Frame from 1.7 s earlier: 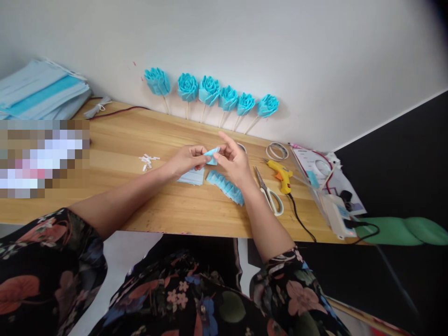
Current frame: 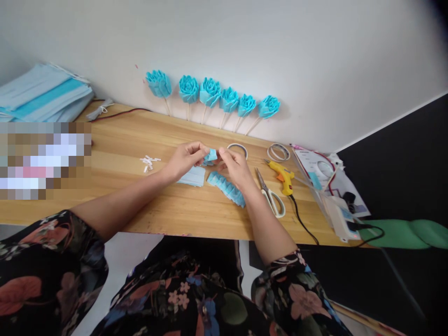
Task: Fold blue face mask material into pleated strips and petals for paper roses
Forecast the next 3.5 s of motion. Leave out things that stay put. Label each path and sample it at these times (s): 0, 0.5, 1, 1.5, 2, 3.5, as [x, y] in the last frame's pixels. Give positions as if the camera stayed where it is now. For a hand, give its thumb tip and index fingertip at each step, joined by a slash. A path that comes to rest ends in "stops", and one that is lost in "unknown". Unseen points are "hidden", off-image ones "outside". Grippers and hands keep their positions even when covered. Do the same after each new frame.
right hand: [220, 148]/[212, 156] [218, 151]/[219, 159] [218, 151]/[219, 160] [216, 152]/[217, 160] [216, 153]/[217, 161] [240, 162]/[237, 161]

